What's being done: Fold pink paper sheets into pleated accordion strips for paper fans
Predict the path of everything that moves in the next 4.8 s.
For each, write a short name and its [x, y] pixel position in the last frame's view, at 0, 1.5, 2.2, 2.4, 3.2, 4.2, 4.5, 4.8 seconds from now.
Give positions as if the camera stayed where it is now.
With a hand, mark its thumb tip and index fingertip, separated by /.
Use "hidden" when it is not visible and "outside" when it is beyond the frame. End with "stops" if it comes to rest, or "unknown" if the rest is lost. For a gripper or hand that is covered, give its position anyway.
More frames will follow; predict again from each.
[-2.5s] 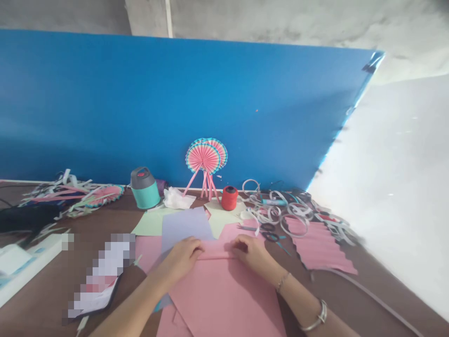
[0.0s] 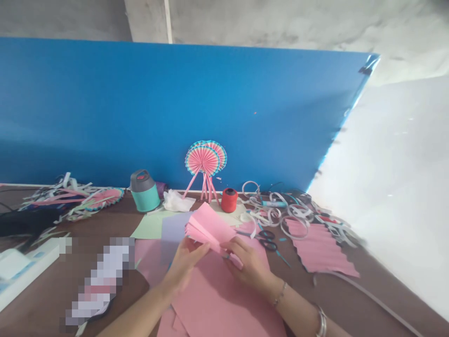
pleated pink paper strip: [213, 231] [218, 252] [218, 259] [218, 259] [218, 256] [219, 257] [216, 257] [211, 239]
left hand: [211, 242]/[212, 233] [209, 254]/[217, 256] [199, 261]/[204, 265] [200, 258]/[206, 264] [198, 254]/[201, 260] [198, 258]/[211, 264] [183, 260]/[197, 270] [177, 239]/[189, 237]
right hand: [228, 258]/[220, 251] [227, 257]/[219, 254] [238, 264]/[236, 270] [237, 259]/[236, 268] [232, 254]/[237, 261] [237, 269]/[228, 267] [243, 268]/[234, 268] [243, 256]/[231, 254]

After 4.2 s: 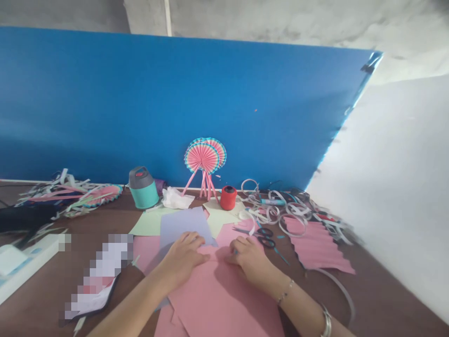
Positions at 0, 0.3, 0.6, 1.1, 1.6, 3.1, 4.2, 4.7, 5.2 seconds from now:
pleated pink paper strip: [218, 254] [215, 253] [210, 236] [208, 233] [216, 248] [217, 253] [214, 253] [218, 251] [218, 260]
left hand: [197, 255]/[210, 260] [182, 256]/[196, 266] [176, 236]/[188, 234] [212, 244]/[215, 244] [205, 250]/[212, 251] [198, 250]/[205, 256] [187, 251]/[198, 262] [206, 248]/[209, 246] [207, 254]/[211, 262]
right hand: [236, 266]/[227, 264] [241, 264]/[233, 264] [242, 253]/[229, 251] [225, 257]/[218, 255] [227, 256]/[219, 247] [236, 251]/[235, 258] [240, 260]/[231, 259] [239, 249]/[228, 246] [226, 258]/[227, 262]

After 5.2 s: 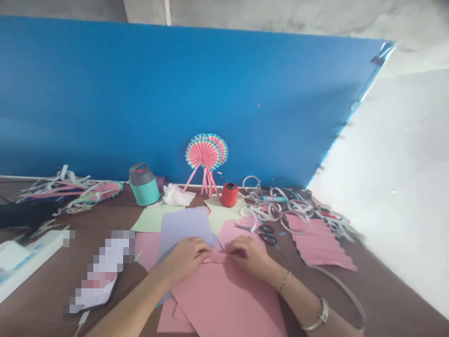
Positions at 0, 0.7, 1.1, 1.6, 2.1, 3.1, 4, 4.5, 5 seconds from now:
pleated pink paper strip: [219, 256] [217, 252] [218, 252] [224, 237] [232, 241] [218, 259] [221, 252] [219, 254] [226, 255]
left hand: [209, 250]/[212, 258] [198, 249]/[203, 257] [197, 251]/[202, 260] [213, 250]/[212, 251] [217, 266]/[213, 257] [212, 259]/[214, 265] [197, 253]/[203, 263] [199, 248]/[202, 261] [214, 253]/[219, 262]
right hand: [228, 255]/[228, 258] [235, 252]/[232, 255] [237, 253]/[234, 257] [236, 246]/[236, 218] [235, 250]/[225, 233] [226, 259]/[227, 262] [238, 258]/[237, 261] [239, 252]/[236, 257] [241, 260]/[237, 262]

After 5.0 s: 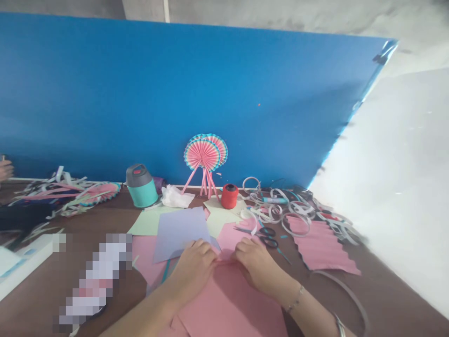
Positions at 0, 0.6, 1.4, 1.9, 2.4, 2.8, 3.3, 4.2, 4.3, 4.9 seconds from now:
pleated pink paper strip: [225, 259] [225, 258] [227, 261] [225, 259] [225, 258] [226, 257] [224, 257] [217, 248] stops
left hand: [213, 258]/[218, 267] [212, 253]/[216, 263] [210, 261]/[216, 270] [209, 256]/[216, 264] [209, 255]/[216, 261] [205, 254]/[214, 258] [200, 260]/[212, 265] [203, 249]/[209, 250] [204, 249]/[211, 252] [203, 247]/[208, 249]
right hand: [241, 265]/[237, 267] [239, 253]/[233, 258] [247, 266]/[241, 265] [242, 257]/[238, 264] [242, 258]/[239, 262] [245, 257]/[240, 261] [243, 268]/[241, 274] [235, 251]/[232, 252] [231, 254]/[230, 252] [239, 251]/[233, 249]

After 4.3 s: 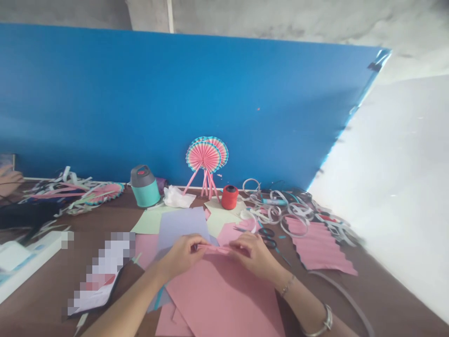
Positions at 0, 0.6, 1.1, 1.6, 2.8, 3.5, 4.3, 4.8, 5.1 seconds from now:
pleated pink paper strip: [218, 249] [219, 248] [221, 252] [223, 252] [224, 252] [223, 257] [224, 262] [222, 268] [220, 271]
left hand: [205, 247]/[212, 250] [204, 245]/[209, 247] [212, 250]/[213, 261] [217, 251]/[215, 263] [218, 254]/[218, 263] [219, 257]/[216, 269] [220, 264]/[216, 274] [218, 271]/[222, 279] [208, 278]/[220, 276]
right hand: [231, 252]/[230, 251] [239, 250]/[233, 248] [234, 252]/[225, 247] [234, 253]/[225, 250] [229, 254]/[225, 250] [231, 253]/[229, 261] [229, 262]/[247, 270] [235, 264]/[239, 285] [239, 269]/[236, 282]

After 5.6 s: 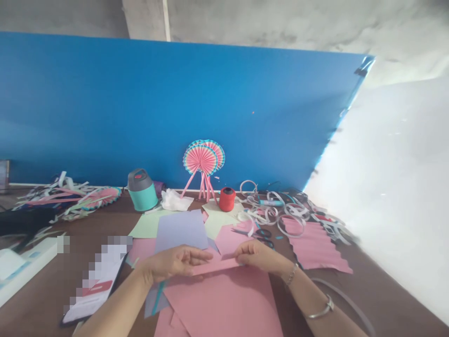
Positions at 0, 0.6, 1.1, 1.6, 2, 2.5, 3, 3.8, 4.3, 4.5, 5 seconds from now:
pleated pink paper strip: [216, 265] [218, 230] [218, 225] stops
flat pink paper sheet: [216, 302] [216, 302] [216, 302] [216, 302] [216, 302] [221, 306] [216, 233] [214, 274] [219, 235] [219, 232] [223, 255]
left hand: [200, 274]/[214, 259] [193, 230]/[194, 225] [199, 243]/[207, 237] [214, 272]/[217, 256] [218, 304]/[223, 267] [239, 334]/[237, 335] [190, 211]/[195, 213] [215, 289]/[225, 280] [206, 229]/[212, 229] [202, 226]/[205, 224] [193, 241]/[200, 239]
right hand: [236, 262]/[235, 265] [239, 233]/[236, 235] [241, 234]/[235, 229] [249, 205]/[248, 204] [252, 186]/[250, 185] [244, 210]/[242, 209] [237, 244]/[228, 241] [240, 241]/[226, 234] [245, 234]/[237, 231] [245, 230]/[234, 232] [248, 236]/[238, 230]

